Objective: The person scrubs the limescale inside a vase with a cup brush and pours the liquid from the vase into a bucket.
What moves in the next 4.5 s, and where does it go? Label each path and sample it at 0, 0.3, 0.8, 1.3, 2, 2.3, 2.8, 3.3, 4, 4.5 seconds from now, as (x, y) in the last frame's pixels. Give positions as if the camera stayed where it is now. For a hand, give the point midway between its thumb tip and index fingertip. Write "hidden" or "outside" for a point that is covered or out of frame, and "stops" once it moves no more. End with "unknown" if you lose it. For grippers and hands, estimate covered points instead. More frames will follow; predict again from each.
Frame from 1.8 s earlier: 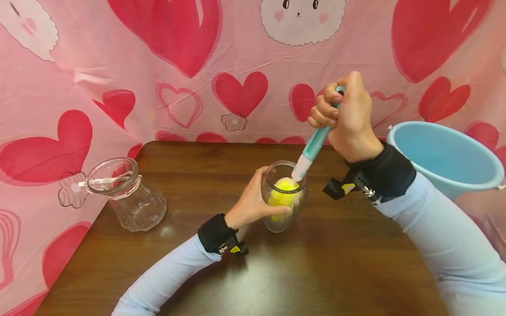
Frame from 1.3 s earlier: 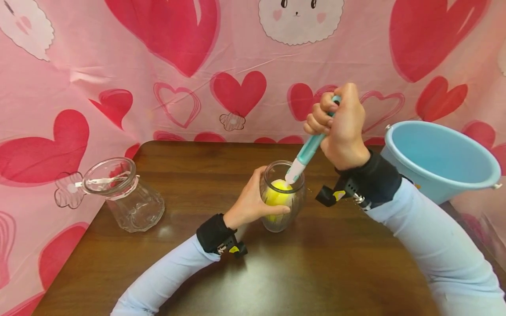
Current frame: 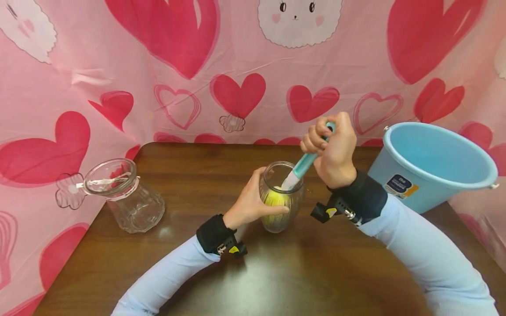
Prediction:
teal cup brush with yellow sponge head: (295, 175) (305, 165) (312, 159) (294, 173) (287, 185) (289, 181) (294, 166) (289, 175) (285, 186) (291, 173)
right hand: (332, 129) (356, 115) (371, 111) (331, 137) (309, 154) (316, 150) (326, 136) (304, 142) (289, 161) (300, 143)

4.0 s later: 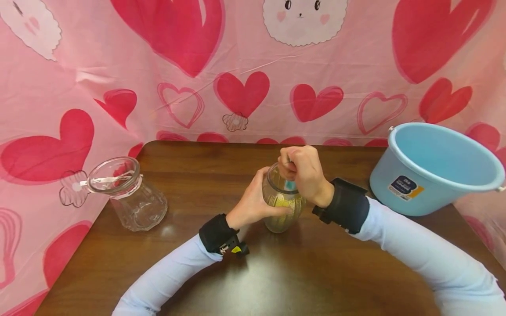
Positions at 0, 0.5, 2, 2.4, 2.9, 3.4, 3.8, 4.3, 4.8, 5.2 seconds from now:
teal cup brush with yellow sponge head: (289, 186) (297, 173) (290, 184) (294, 174) (300, 162) (296, 170) (291, 179) (294, 182) (304, 170) (309, 160)
right hand: (294, 161) (306, 142) (286, 153) (290, 134) (306, 102) (305, 115) (299, 135) (307, 141) (332, 111) (352, 101)

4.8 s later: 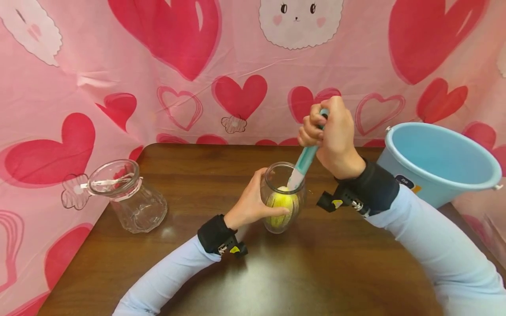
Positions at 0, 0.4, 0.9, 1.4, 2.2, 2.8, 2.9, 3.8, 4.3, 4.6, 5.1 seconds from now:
teal cup brush with yellow sponge head: (300, 171) (304, 162) (296, 174) (288, 184) (309, 162) (300, 171) (296, 175) (290, 182) (298, 168) (295, 170) (289, 182)
right hand: (326, 113) (345, 103) (332, 129) (314, 147) (368, 122) (341, 136) (332, 139) (315, 153) (330, 149) (327, 151) (298, 156)

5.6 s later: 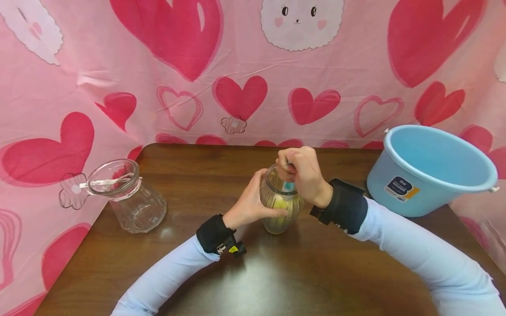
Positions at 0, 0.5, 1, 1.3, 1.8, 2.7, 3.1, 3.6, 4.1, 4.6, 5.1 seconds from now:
teal cup brush with yellow sponge head: (288, 187) (290, 176) (286, 172) (284, 176) (282, 185) (293, 168) (298, 165) (295, 174) (292, 183) (290, 185) (301, 171)
right hand: (294, 161) (295, 148) (278, 143) (272, 147) (277, 157) (293, 114) (310, 107) (314, 120) (312, 137) (312, 141) (345, 122)

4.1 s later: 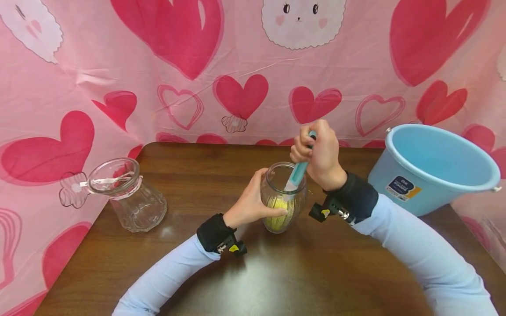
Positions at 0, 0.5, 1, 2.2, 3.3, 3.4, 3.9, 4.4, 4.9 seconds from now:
teal cup brush with yellow sponge head: (293, 182) (291, 184) (303, 171) (293, 181) (286, 185) (286, 185) (289, 178) (293, 172) (287, 183)
right hand: (314, 136) (314, 140) (348, 121) (325, 149) (304, 161) (304, 160) (322, 150) (328, 158) (301, 162)

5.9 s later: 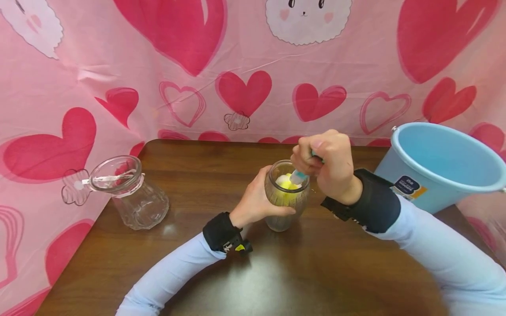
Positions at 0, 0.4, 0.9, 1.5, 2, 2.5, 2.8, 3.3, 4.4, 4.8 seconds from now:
teal cup brush with yellow sponge head: (298, 176) (299, 170) (296, 177) (291, 184) (297, 169) (303, 162) (302, 167) (297, 179) (310, 165) (311, 163)
right hand: (321, 154) (318, 147) (296, 148) (287, 157) (293, 125) (314, 101) (319, 107) (312, 129) (356, 107) (363, 107)

